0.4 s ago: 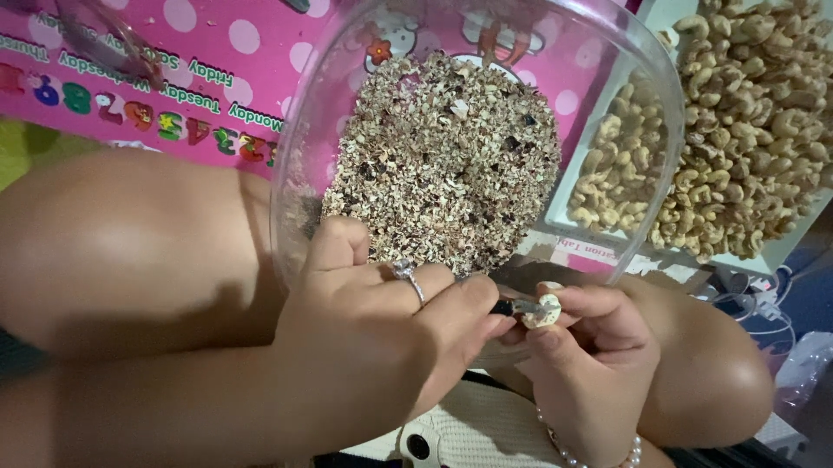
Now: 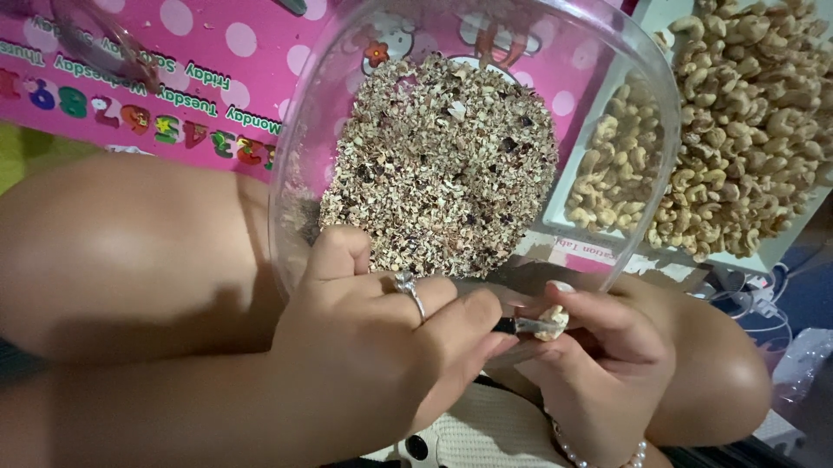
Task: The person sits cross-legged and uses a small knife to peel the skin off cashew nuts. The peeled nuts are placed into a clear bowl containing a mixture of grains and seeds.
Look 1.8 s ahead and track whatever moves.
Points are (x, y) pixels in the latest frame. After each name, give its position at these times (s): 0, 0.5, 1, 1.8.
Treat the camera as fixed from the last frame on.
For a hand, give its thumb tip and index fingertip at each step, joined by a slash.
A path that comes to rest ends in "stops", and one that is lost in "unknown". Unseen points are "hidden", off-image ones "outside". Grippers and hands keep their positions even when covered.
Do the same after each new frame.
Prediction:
small black-handled knife: (513, 325) (506, 328) (508, 312) (461, 300)
left hand: (505, 328)/(479, 309) (499, 335)/(466, 315) (515, 313)/(477, 297) (451, 325)/(444, 330)

